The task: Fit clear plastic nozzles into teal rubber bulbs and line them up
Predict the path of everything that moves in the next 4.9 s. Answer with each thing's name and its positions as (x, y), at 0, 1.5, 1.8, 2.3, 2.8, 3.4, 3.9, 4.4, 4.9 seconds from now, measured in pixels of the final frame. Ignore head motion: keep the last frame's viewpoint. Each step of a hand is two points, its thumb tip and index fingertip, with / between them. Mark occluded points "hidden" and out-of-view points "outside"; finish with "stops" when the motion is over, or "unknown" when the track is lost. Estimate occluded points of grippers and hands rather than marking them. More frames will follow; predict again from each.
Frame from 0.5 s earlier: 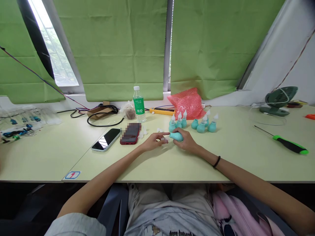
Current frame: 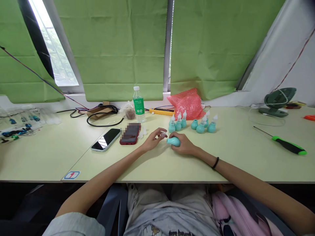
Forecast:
teal rubber bulb: (174, 141) (176, 141) (176, 142) (175, 143) (176, 146) (153, 136) (153, 140) (158, 140) (160, 145)
clear plastic nozzle base: (163, 134) (164, 139) (165, 141) (167, 143) (168, 145) (154, 127) (156, 130) (162, 138) (164, 143)
translucent white nozzle tip: hidden (161, 131) (161, 131) (161, 131) (161, 131) (161, 131) (159, 131) (166, 137) (168, 142)
left hand: (166, 135)/(167, 132) (167, 139)/(164, 146) (168, 142)/(165, 148) (169, 146)/(167, 147) (171, 148)/(171, 147) (157, 126)/(157, 127) (160, 129)/(160, 132) (165, 141)/(162, 140) (167, 147)/(164, 144)
right hand: (174, 146)/(170, 140) (174, 143)/(172, 141) (174, 143)/(172, 140) (173, 146)/(171, 145) (174, 153)/(172, 150) (174, 136)/(174, 131) (158, 134)/(159, 131) (168, 139)/(166, 137) (172, 144)/(167, 140)

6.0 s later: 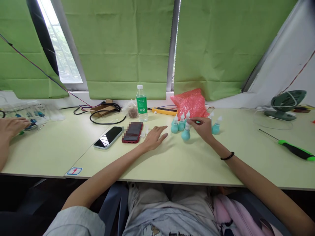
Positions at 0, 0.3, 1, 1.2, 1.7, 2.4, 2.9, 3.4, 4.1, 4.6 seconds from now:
teal rubber bulb: (186, 135) (196, 130) stops
clear plastic nozzle base: (187, 127) (196, 123) (198, 124) stops
translucent white nozzle tip: (188, 123) (196, 119) (200, 120) stops
left hand: (167, 135)/(169, 127) (158, 137)/(164, 132) (163, 137)/(166, 131) (150, 125)/(154, 119) (143, 130)/(151, 129) (144, 133)/(149, 131) (154, 132)/(159, 132) (164, 140)/(169, 139) (167, 144)/(169, 141) (168, 144)/(168, 143)
right hand: (188, 120)/(188, 120) (196, 117)/(196, 118) (172, 139)/(169, 136) (172, 141)/(167, 136) (170, 135)/(163, 132) (172, 138)/(172, 139) (175, 138)/(175, 139) (176, 138)/(173, 138) (171, 138)/(170, 137) (171, 142)/(169, 140)

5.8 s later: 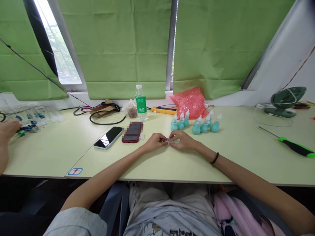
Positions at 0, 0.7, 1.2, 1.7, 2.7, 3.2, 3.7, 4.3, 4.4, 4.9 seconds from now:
teal rubber bulb: hidden hidden hidden hidden hidden hidden (182, 146) (175, 145) (174, 145) (178, 141)
clear plastic nozzle base: (167, 140) (168, 137) (165, 134) (165, 135) (165, 134) (167, 133) (165, 135) (166, 137) stops
translucent white nozzle tip: (159, 136) (159, 136) (159, 136) (173, 138) (173, 138) (173, 138) (173, 138) hidden hidden hidden
left hand: (167, 143)/(168, 142) (168, 138)/(169, 137) (164, 132)/(166, 133) (164, 132)/(167, 132) (165, 134)/(165, 132) (166, 134)/(167, 132) (167, 136)/(168, 133) (168, 138)/(166, 136) (168, 139)/(166, 138) (167, 139)/(168, 139)
right hand: (171, 144)/(168, 143) (170, 141)/(169, 134) (174, 137)/(171, 131) (174, 140)/(171, 138) (197, 110)/(196, 109) (196, 121)/(194, 120) (187, 145)/(179, 141) (180, 151)/(172, 141) (177, 153)/(171, 141) (178, 145)/(174, 139)

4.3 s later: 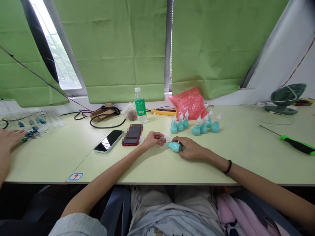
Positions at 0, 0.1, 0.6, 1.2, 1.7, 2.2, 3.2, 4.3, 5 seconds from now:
teal rubber bulb: (175, 147) (174, 147) (178, 143) (180, 142) (182, 140) (183, 138) (181, 146) (189, 132) (189, 134)
clear plastic nozzle base: (166, 139) (167, 140) (168, 140) (171, 142) (172, 136) (174, 138) (172, 144) (189, 125) (190, 126)
translucent white nozzle tip: hidden hidden hidden hidden hidden (170, 143) (168, 144) (189, 121) (192, 122)
left hand: (167, 140)/(166, 138) (168, 141)/(166, 140) (166, 141)/(168, 141) (171, 142)/(173, 143) (171, 138)/(174, 134) (173, 146)/(175, 142) (168, 142)/(169, 144) (147, 140)/(149, 135) (143, 128)/(145, 128)
right hand: (181, 153)/(172, 143) (177, 155)/(171, 143) (178, 147)/(174, 141) (173, 147)/(174, 144) (177, 141)/(176, 141) (178, 142)/(177, 141) (176, 149)/(177, 149) (187, 128)/(188, 126) (188, 129)/(191, 119)

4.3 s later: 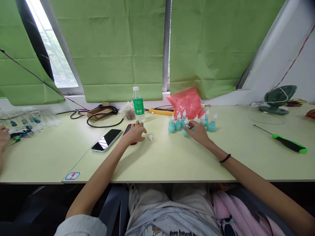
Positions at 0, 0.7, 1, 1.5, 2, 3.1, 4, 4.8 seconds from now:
clear plastic nozzle base: hidden (140, 137) (140, 137) (156, 140) (160, 140) (161, 138) stops
left hand: (145, 139)/(147, 134) (142, 127)/(143, 127) (141, 123)/(143, 122) (146, 124)/(147, 123) (160, 136)/(160, 135) (160, 137)/(161, 135) (161, 139)/(161, 137) (162, 142)/(165, 135)
right hand: (185, 127)/(186, 125) (186, 128)/(188, 118) (143, 147)/(141, 136) (155, 141)/(154, 141) (163, 140)/(162, 139) (164, 140)/(164, 135) (163, 141)/(162, 137) (164, 137)/(165, 135)

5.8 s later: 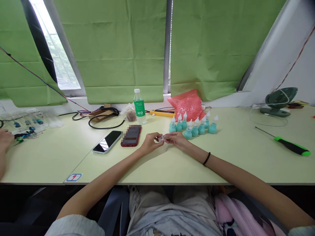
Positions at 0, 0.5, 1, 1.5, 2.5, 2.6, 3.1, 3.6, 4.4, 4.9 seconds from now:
teal rubber bulb: hidden hidden hidden hidden (154, 139) (155, 141) (155, 143) (156, 143) (145, 134) (148, 136)
clear plastic nozzle base: (161, 138) (162, 137) (161, 135) (166, 140) (167, 136) (166, 137) (163, 144) (164, 144) (153, 131) (156, 135)
left hand: (164, 141)/(164, 138) (164, 139)/(165, 135) (163, 136)/(163, 133) (163, 122)/(165, 117) (157, 136)/(158, 140) (158, 138)/(159, 143) (162, 149)/(161, 147) (163, 150)/(161, 146) (153, 133)/(153, 131) (156, 139)/(156, 135)
right hand: (165, 137)/(165, 136) (165, 137)/(165, 135) (163, 135)/(163, 135) (166, 138)/(167, 140) (170, 139)/(167, 134) (169, 140)/(166, 136) (166, 148)/(162, 144) (165, 147)/(162, 146) (163, 138)/(156, 130) (167, 141)/(165, 142)

